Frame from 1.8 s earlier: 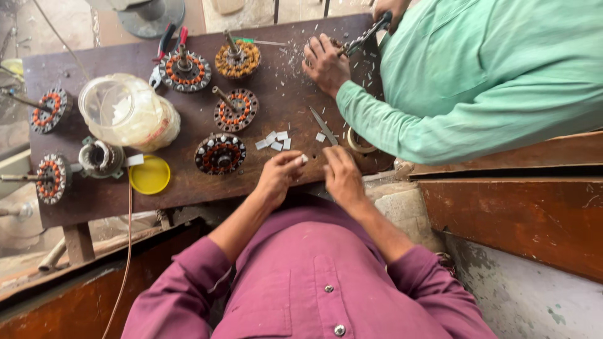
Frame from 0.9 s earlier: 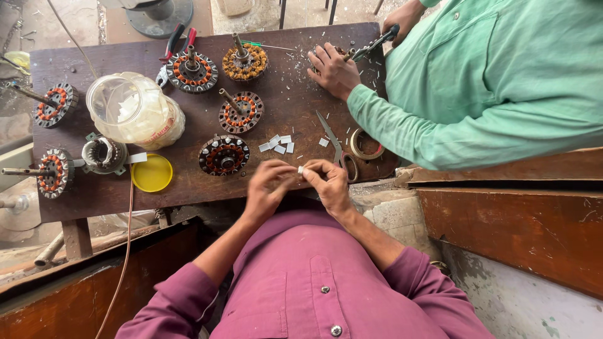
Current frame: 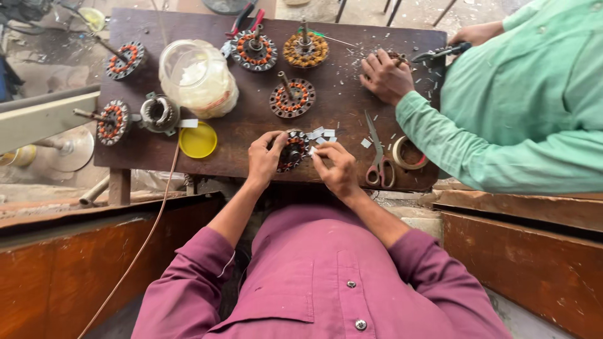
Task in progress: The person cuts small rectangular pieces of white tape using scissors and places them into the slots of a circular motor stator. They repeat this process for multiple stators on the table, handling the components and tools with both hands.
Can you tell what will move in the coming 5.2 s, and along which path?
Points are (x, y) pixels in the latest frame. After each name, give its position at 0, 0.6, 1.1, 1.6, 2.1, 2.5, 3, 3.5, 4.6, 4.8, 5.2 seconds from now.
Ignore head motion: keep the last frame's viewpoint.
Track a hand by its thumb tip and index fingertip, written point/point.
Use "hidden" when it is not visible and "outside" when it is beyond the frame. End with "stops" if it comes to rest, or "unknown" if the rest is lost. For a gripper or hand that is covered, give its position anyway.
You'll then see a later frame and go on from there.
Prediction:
small white tape piece: (313, 151) (290, 131) hidden hidden hidden hidden hidden hidden hidden hidden hidden
left hand: (282, 135)/(285, 134) (277, 137)/(287, 131) (278, 138)/(287, 132) (275, 138)/(284, 130) (283, 140)/(281, 131) (286, 135)/(281, 132) (284, 136)/(279, 126) (289, 133)/(292, 137) (282, 138)/(278, 120) (294, 139)/(293, 131) (289, 130)/(289, 122)
right hand: (314, 155)/(317, 153) (292, 134)/(295, 133) (290, 133)/(295, 131) (286, 140)/(288, 135) (333, 139)/(336, 135) (331, 143)/(338, 133) (330, 140)/(338, 138) (294, 149)/(297, 135) (296, 135)/(296, 130) (315, 141)/(305, 142) (323, 160)/(327, 153)

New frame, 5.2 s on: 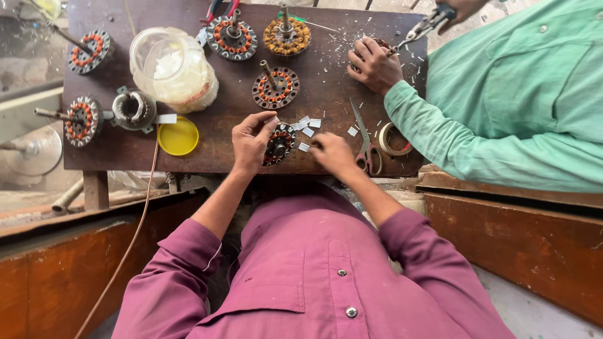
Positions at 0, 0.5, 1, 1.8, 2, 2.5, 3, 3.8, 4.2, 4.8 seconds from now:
dark round stator with white slot liners: (278, 144) (278, 142) (277, 140) (275, 143) (276, 142) (276, 141) (274, 141) (272, 145) (222, 117) (223, 123)
small white tape piece: (303, 147) (308, 132) (279, 123) hidden hidden hidden hidden hidden hidden hidden
left hand: (276, 120)/(275, 112) (263, 124)/(266, 117) (266, 128)/(272, 117) (266, 133)/(266, 123) (267, 132)/(263, 127) (266, 130)/(262, 125) (263, 134)/(259, 129) (258, 124)/(257, 126) (256, 127)/(232, 109) (266, 59)/(269, 64)
right hand: (310, 150)/(314, 143) (311, 130)/(315, 125) (281, 128)/(281, 127) (273, 130)/(276, 124) (318, 124)/(333, 137) (361, 152)/(360, 153) (382, 84)/(372, 93) (293, 181)/(290, 157) (321, 160)/(322, 151) (326, 159)/(328, 149)

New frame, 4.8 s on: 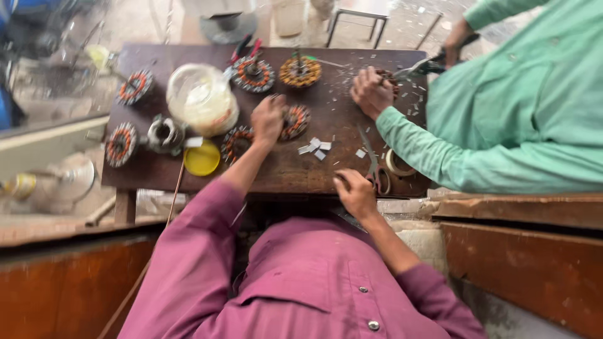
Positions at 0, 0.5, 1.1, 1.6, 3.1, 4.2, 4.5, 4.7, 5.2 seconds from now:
round stator with orange coils and empty outer slots: (291, 121) (292, 178) (305, 163) (304, 164) (304, 164) (300, 167) (300, 164) (306, 168) (315, 183)
scissors with reddish-brown handles: (373, 162) (373, 162) (372, 161) (372, 161) (324, 154) stops
small white tape piece: hidden hidden (335, 142) (307, 136) (315, 135) (303, 149) hidden hidden hidden
left hand: (281, 91)/(283, 95) (274, 148)/(285, 159) (304, 143)/(293, 130) (304, 138)/(306, 130) (313, 148)/(315, 143) (296, 153)/(303, 147) (298, 154)/(306, 147) (299, 162)/(308, 153) (310, 188)/(313, 176)
right hand: (335, 179)/(338, 171) (322, 157)/(312, 147) (334, 141)/(332, 132) (369, 181)/(383, 167) (322, 166)/(320, 152) (307, 152)/(310, 152) (307, 153)/(310, 151) (313, 164)/(319, 147) (322, 183)/(322, 171)

